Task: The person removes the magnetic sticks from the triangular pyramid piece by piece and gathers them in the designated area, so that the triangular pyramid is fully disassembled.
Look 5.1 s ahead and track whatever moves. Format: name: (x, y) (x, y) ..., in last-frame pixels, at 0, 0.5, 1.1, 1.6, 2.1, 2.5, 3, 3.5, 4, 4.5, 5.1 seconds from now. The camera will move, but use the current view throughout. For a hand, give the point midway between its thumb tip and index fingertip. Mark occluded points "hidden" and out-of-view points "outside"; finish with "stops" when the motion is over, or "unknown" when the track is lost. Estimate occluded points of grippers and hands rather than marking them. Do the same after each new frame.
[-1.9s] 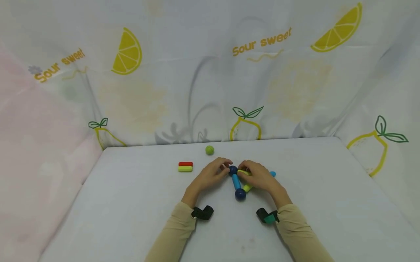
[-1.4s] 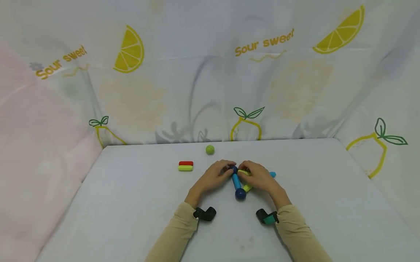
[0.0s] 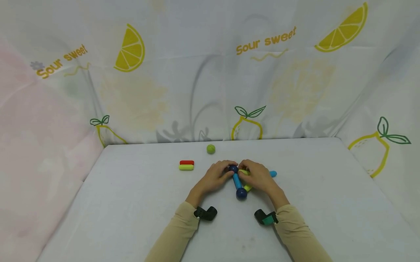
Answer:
dark blue magnetic ball: (234, 170) (231, 169) (227, 169) (226, 169) (226, 170) (226, 170) (226, 168) (226, 167) (227, 156) (224, 145) (221, 148)
left hand: (232, 169) (230, 168) (226, 169) (225, 170) (225, 169) (225, 170) (224, 169) (225, 168) (226, 157) (224, 146) (221, 147)
right hand: (235, 171) (237, 169) (242, 166) (240, 163) (228, 176) stops

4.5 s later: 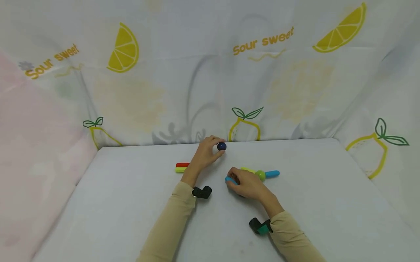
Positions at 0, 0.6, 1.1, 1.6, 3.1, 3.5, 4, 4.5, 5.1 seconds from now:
light blue magnetic stick: (230, 180) (231, 180) (231, 181) (231, 180) (232, 183) (226, 183) (223, 184) stops
dark blue magnetic ball: hidden hidden hidden hidden (243, 190) (239, 185) (234, 183) stops
left hand: (221, 147) (218, 149) (217, 149) (216, 148) (229, 184) (222, 185) (217, 185) stops

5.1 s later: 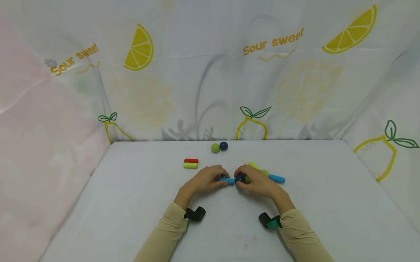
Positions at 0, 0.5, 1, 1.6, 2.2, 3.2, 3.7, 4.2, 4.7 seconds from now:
light blue magnetic stick: (228, 180) (223, 179) (217, 176) (206, 171) (195, 168) (191, 169) stops
left hand: (225, 182) (221, 181) (214, 179) (202, 173) (190, 171) (185, 171) (185, 171) (188, 168) (218, 181)

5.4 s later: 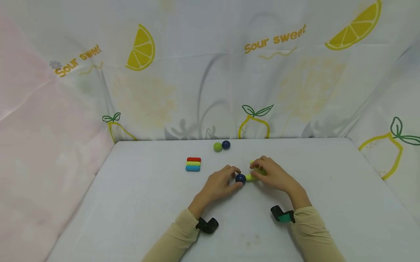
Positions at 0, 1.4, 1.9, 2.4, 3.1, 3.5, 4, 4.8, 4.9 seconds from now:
dark blue magnetic ball: (240, 179) (240, 179) (237, 179) (235, 177) (228, 168) (217, 155) (211, 151) stops
left hand: (238, 180) (240, 181) (238, 182) (236, 179) (227, 169) (216, 156) (210, 151) (207, 148) (208, 148)

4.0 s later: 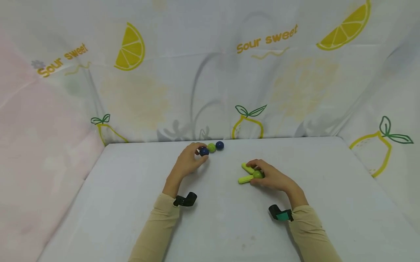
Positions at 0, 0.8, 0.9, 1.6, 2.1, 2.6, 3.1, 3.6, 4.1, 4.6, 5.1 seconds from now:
yellow-green magnetic stick: (248, 169) (248, 168) (248, 168) (247, 168) (248, 168) (247, 169) (241, 172) (238, 176) (235, 179) stops
green magnetic ball with blue and yellow-green sticks: (258, 175) (258, 174) (258, 174) (258, 176) (258, 176) (257, 176) (253, 175) (249, 176) (246, 176) stops
left hand: (203, 152) (201, 149) (201, 149) (202, 149) (203, 148) (202, 144) (225, 161) (235, 177) (233, 180) stops

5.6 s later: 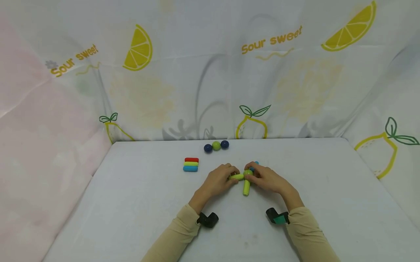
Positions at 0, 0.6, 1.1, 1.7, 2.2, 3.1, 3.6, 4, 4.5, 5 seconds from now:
yellow-green magnetic stick: (237, 177) (237, 178) (236, 178) (227, 176) (210, 175) (191, 172) (190, 173) (190, 173) (190, 173) (195, 173)
left hand: (236, 179) (235, 180) (234, 180) (224, 178) (208, 178) (188, 175) (187, 175) (187, 175) (188, 175) (202, 172)

